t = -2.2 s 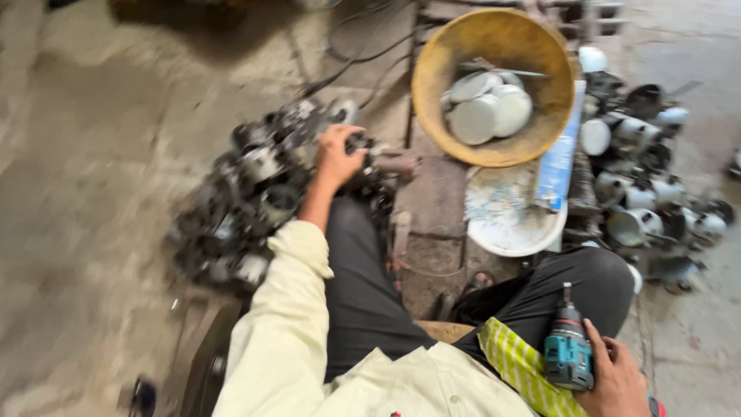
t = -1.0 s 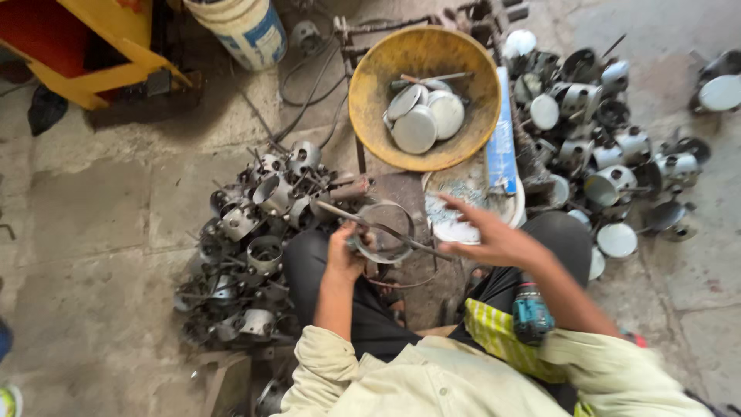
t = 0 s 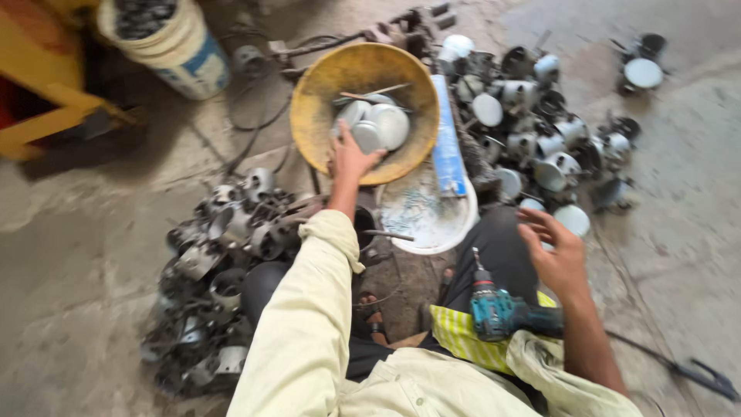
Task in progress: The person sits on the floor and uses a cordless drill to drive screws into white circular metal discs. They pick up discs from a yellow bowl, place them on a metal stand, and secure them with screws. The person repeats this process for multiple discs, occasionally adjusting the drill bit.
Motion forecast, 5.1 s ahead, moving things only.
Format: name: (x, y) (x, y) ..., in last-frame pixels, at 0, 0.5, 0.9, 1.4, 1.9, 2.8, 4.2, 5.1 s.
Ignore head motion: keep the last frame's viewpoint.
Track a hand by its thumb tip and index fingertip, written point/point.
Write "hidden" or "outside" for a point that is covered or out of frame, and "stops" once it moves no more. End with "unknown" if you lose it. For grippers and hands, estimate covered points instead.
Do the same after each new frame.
white metal disc: (367, 137) (371, 128) (371, 160) (364, 138) (371, 170) (588, 306) (631, 300) (621, 329)
white metal disc: hidden (383, 124) hidden hidden hidden (361, 162) stops
yellow striped cloth: (465, 339) (487, 355) (494, 346) (499, 345) (511, 344) (587, 368) (600, 362) (557, 376)
left hand: (384, 151)/(336, 116) (385, 148)/(350, 108) (392, 182)/(361, 132) (371, 170)/(345, 111) (374, 185)/(358, 149) (587, 311)/(608, 278) (611, 276)/(622, 289) (620, 314)/(621, 318)
right hand: (523, 228)/(524, 210) (554, 342)/(540, 343) (560, 294)/(528, 304) (538, 294)/(531, 284) (574, 286)/(561, 278) (646, 330)/(657, 326) (652, 330)/(671, 322) (635, 325)/(658, 292)

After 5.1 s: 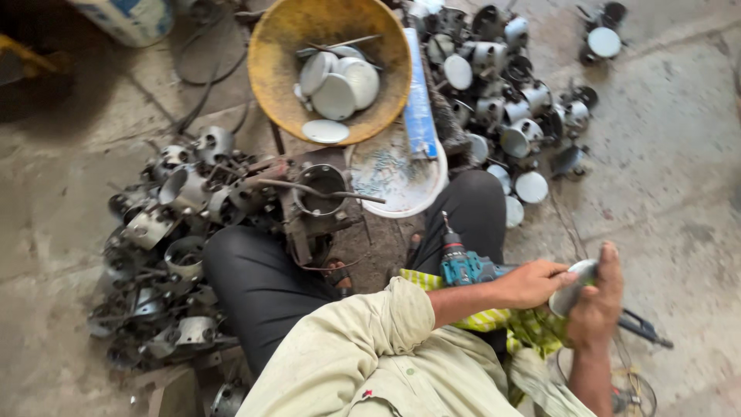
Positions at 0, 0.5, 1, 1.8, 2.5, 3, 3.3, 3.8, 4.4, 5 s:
teal cordless drill: (465, 268) (465, 268) (465, 268) (463, 274) (465, 263) (495, 245) (482, 254) (429, 264) (425, 263) (430, 270)
metal cylinder housing with rod: (321, 191) (321, 191) (321, 191) (326, 199) (322, 206) stops
white metal disc: (575, 287) (320, 199) (312, 187) (321, 188) (321, 195) stops
yellow striped cloth: (521, 322) (437, 315) stops
left hand: (575, 274)/(575, 279) (296, 188)/(303, 177) (320, 194)/(299, 168) (352, 207)/(312, 162) (403, 211)/(404, 199) (399, 193)/(402, 185) (399, 225)/(397, 222) (347, 215)/(346, 205) (336, 217)/(341, 215) (339, 224)/(344, 222)
right hand: (588, 282)/(608, 252) (579, 248)/(598, 232) (442, 223)/(446, 195) (471, 316)/(463, 230) (479, 294)/(469, 237) (485, 272)/(494, 230) (490, 276)/(487, 236) (404, 290)/(402, 275) (402, 295)/(396, 274) (404, 288)/(402, 264)

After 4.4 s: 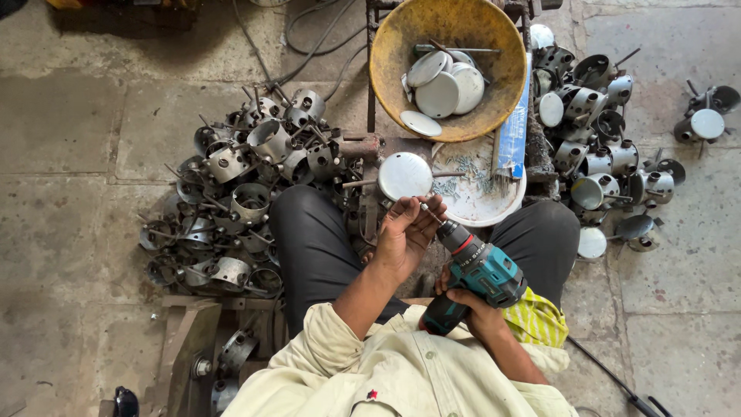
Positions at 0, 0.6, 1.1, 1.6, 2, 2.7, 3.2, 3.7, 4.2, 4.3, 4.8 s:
teal cordless drill: (484, 273) (481, 283) (507, 255) (513, 264) (491, 263) (478, 253) (465, 239) (458, 232) (459, 227) (459, 225) (459, 207)
metal cylinder housing with rod: (405, 186) (405, 186) (406, 183) (407, 190) (412, 200) stops
white metal disc: (405, 177) (405, 177) (406, 173) (408, 181) (414, 196) (412, 193) (417, 198) (418, 194) stops
small screw: (426, 208) (424, 216) (455, 193) (460, 203) (439, 200) (431, 198) (426, 187) (424, 181) (423, 180) (423, 179) (420, 174)
left hand: (414, 201)/(419, 201) (413, 209)/(418, 209) (416, 200)/(380, 142) (413, 208)/(390, 153) (413, 228)/(401, 168) (414, 224)/(403, 162) (414, 226)/(412, 168) (415, 230)/(407, 167) stops
right hand: (450, 297)/(449, 275) (448, 293)/(453, 269) (475, 277)/(475, 257) (483, 282)/(485, 261) (466, 279)/(474, 254) (455, 271)/(470, 242) (449, 259)/(465, 227) (446, 249)/(461, 220) (451, 247)/(462, 216) (452, 245)/(462, 215) (463, 234)/(465, 205)

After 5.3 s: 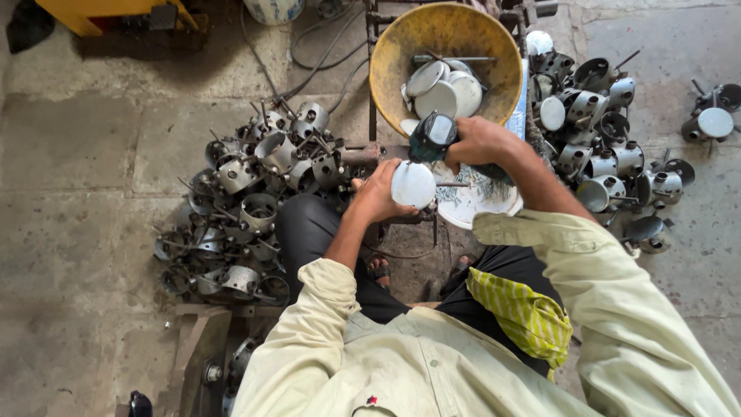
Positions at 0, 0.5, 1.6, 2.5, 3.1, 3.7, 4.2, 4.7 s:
teal cordless drill: (435, 137) (438, 138) (436, 134) (477, 203) (467, 202) (455, 180) (429, 122) (429, 107)
small screw: (409, 166) (407, 164) (408, 163) (425, 170) (417, 172) (411, 167) (406, 153) hidden
right hand: (455, 168)/(457, 154) (456, 168)/(459, 150) (464, 160)/(474, 146) (469, 232)/(476, 214) (465, 232)/(472, 213) (464, 205)/(464, 183) (455, 148)/(457, 134) (458, 132)/(451, 117)

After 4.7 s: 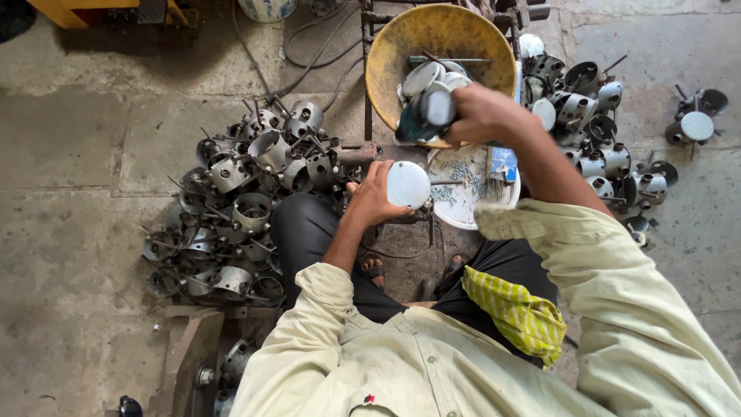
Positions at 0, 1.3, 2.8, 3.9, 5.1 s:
teal cordless drill: (426, 115) (577, 262) (470, 268) (465, 292) (474, 277)
small screw: hidden hidden (414, 209) (428, 217) (425, 225)
left hand: (411, 212)/(392, 158) (449, 202)/(448, 204) (404, 201)/(413, 200) (419, 211)/(431, 210) (410, 232)/(398, 172)
right hand: (455, 140)/(448, 125) (564, 279)/(552, 259) (446, 294)/(446, 275) (446, 293)/(462, 264) (468, 299)/(472, 263)

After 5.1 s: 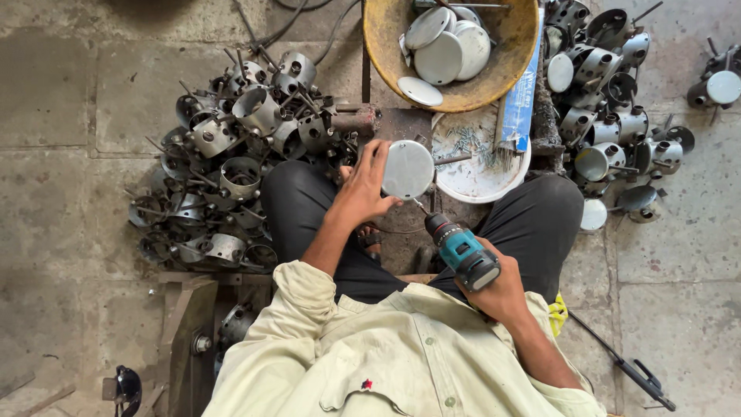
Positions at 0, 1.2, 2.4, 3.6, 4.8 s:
teal cordless drill: (465, 255) (459, 262) (477, 243) (449, 221) (430, 106)
metal cylinder housing with rod: (406, 174) (414, 176) (424, 122) (416, 150) (402, 126)
white metal disc: (406, 169) (415, 174) (426, 124) (417, 144) (402, 118)
small screw: (416, 200) (416, 207) (435, 178) (419, 175) hidden
left hand: (400, 207)/(387, 142) (402, 207)/(399, 145) (411, 162)/(409, 90) (402, 179)/(401, 116) (404, 155)/(381, 94)
right hand: (458, 278)/(463, 241) (451, 283)/(460, 246) (461, 263)/(478, 228) (443, 244)/(455, 210) (460, 134)/(459, 119)

